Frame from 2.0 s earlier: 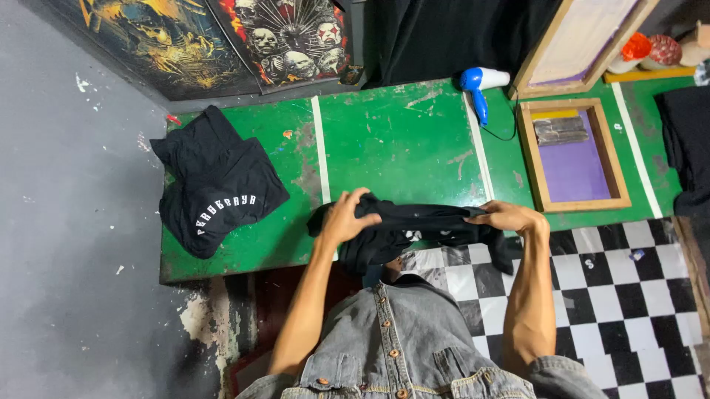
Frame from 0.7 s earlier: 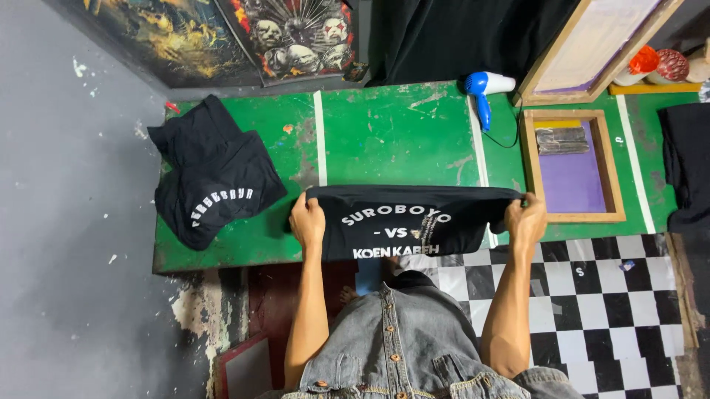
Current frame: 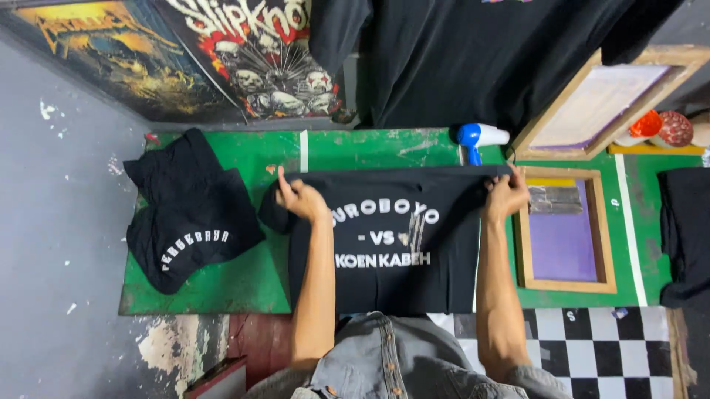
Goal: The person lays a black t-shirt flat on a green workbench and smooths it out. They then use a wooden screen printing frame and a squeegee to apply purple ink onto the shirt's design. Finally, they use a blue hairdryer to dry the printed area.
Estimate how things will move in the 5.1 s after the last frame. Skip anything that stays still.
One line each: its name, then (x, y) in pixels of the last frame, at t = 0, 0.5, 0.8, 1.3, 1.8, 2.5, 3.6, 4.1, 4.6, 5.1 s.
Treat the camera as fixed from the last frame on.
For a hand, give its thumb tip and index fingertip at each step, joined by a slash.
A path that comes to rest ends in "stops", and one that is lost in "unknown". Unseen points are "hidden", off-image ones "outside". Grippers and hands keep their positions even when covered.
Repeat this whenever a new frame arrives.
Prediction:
black Suroboyo t-shirt: (386, 238) (382, 213) (383, 211) (381, 212) (376, 210) (373, 215) (373, 215) (371, 213) (378, 214) (381, 226)
left hand: (293, 184)/(278, 170) (353, 184)/(337, 172) (351, 186)/(333, 170) (349, 185)/(331, 170) (337, 221)/(328, 216) (321, 267)/(317, 269) (343, 190)/(333, 175) (344, 183)/(331, 170) (321, 282)/(318, 266) (340, 258)/(328, 250)
right hand: (503, 174)/(506, 160) (405, 191)/(419, 172) (405, 189)/(420, 168) (381, 171)/(389, 149) (339, 145)/(345, 137) (330, 137)/(333, 137) (389, 177)/(402, 161) (382, 175)/(396, 154) (419, 271)/(433, 254) (434, 298)/(445, 302)

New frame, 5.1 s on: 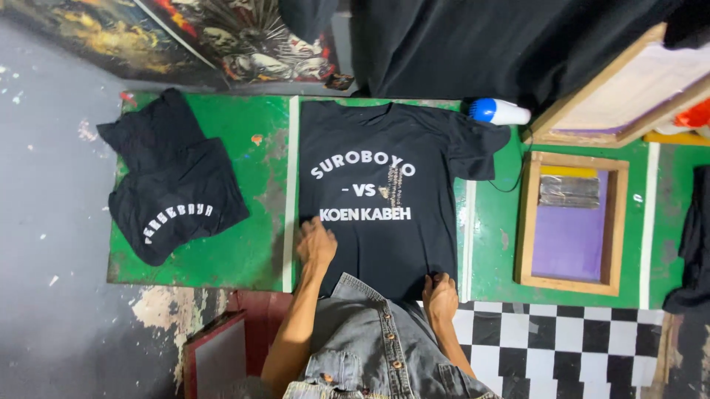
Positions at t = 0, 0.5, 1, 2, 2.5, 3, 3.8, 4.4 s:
black Suroboyo t-shirt: (377, 199) (391, 198) (391, 197) (379, 203) (379, 203) (378, 206) (381, 200) (378, 193)
left hand: (331, 232)/(319, 222) (426, 119)/(427, 107) (435, 111)/(428, 107) (371, 161)/(365, 148) (315, 260)/(307, 262) (308, 265)/(303, 266) (344, 270)/(336, 272) (341, 245)/(329, 225)
right hand: (427, 276)/(437, 280) (435, 278)/(445, 279) (438, 283)/(444, 286) (432, 275)/(434, 285) (427, 278)/(433, 281) (447, 278)/(452, 278) (391, 282)/(402, 249) (391, 255)/(412, 222)

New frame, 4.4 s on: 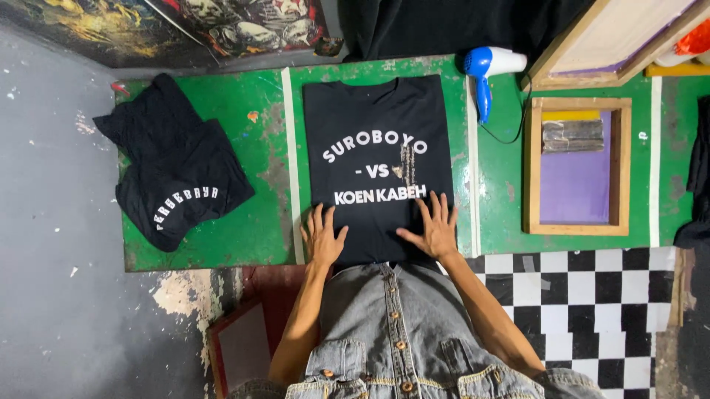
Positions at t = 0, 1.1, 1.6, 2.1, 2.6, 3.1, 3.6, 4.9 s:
black Suroboyo t-shirt: (379, 172) (377, 167) (374, 164) (377, 168) (394, 100) stops
wooden printing frame with purple screen: (578, 166) (578, 166) (578, 166) (578, 166) (578, 166) (578, 166) (583, 176) (529, 200)
left hand: (346, 228)/(332, 209) (353, 112)/(345, 92) (356, 222)/(351, 200) (354, 240)/(351, 225) (420, 219)/(420, 210) (524, 210)/(522, 201) (539, 195)/(535, 190) (488, 206)/(471, 196)
right hand: (397, 235)/(417, 199) (376, 110)/(390, 81) (401, 206)/(412, 181) (411, 225)/(427, 202) (449, 211)/(464, 198) (577, 202)/(590, 191) (616, 202)/(631, 189) (577, 211)/(584, 199)

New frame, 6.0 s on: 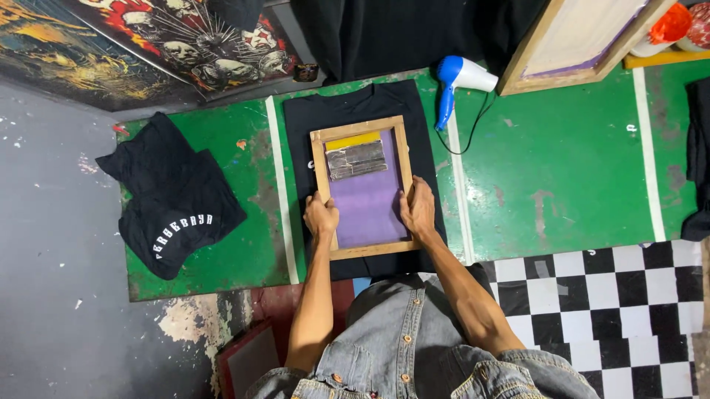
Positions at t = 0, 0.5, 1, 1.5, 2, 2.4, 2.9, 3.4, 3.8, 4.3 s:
squeegee with yellow blade: (356, 155) (356, 155) (354, 156) (349, 155) (349, 152) (351, 169) (362, 237) (357, 163) (354, 161) (367, 244)
left hand: (330, 201)/(318, 193) (328, 198)/(317, 191) (346, 191)/(345, 155) (345, 169)/(349, 143) (350, 163)/(350, 141) (352, 175)/(352, 158) (363, 244)/(362, 220) (356, 170)/(360, 159) (351, 164)/(353, 148) (364, 246)/(365, 232)
right hand: (401, 192)/(411, 182) (397, 190)/(409, 181) (396, 189)/(402, 171) stops

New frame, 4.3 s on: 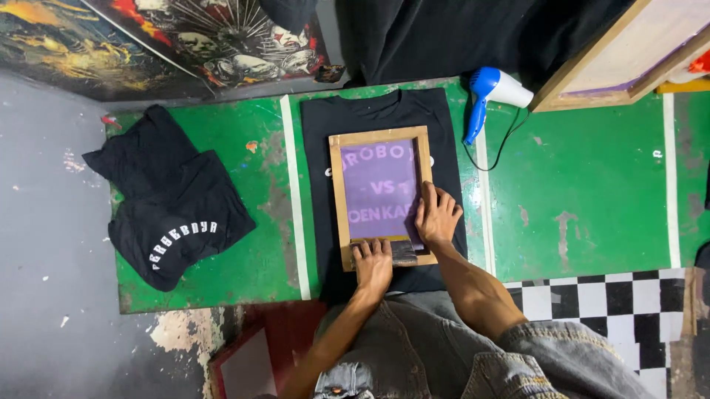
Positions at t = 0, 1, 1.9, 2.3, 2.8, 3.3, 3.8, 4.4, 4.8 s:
squeegee with yellow blade: (384, 252) (376, 177) (380, 172) (373, 156) (374, 156) (380, 249) (376, 185) (375, 197) (379, 246)
left hand: (383, 255)/(384, 240) (374, 181)/(375, 167) (377, 179)/(377, 178) (368, 161)/(373, 157) (369, 160)/(371, 151) (381, 250)/(380, 240) (375, 195)/(375, 179) (372, 202)/(374, 188) (385, 257)/(382, 246)

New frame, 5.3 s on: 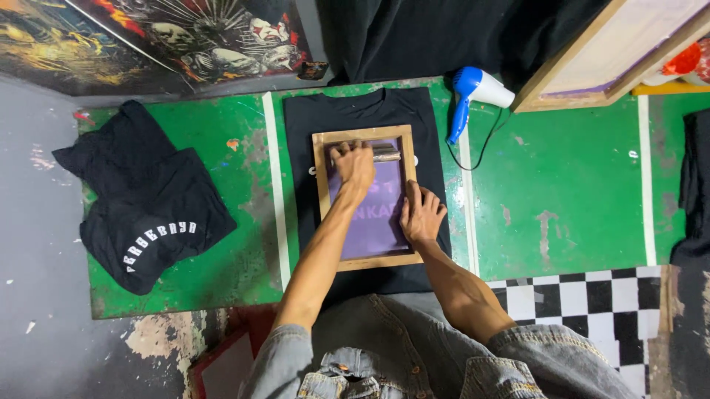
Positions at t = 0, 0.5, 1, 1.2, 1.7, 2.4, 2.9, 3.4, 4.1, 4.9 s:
left hand: (366, 161)/(364, 148) (357, 198)/(363, 156) (360, 241)/(357, 221) (361, 244)/(358, 224) (366, 268)/(354, 252) (353, 267)/(354, 255) (347, 266)/(352, 256) (349, 272)/(353, 260) (359, 260)/(357, 249) (357, 187)/(367, 152)
right hand: (405, 200)/(412, 181) (406, 197)/(414, 178) (405, 198)/(413, 179) (404, 203)/(413, 182) (398, 271)/(407, 237) (416, 264)/(412, 241) (417, 264)/(416, 246) (416, 265)/(414, 249) (398, 268)/(409, 244) (411, 222)/(412, 203)

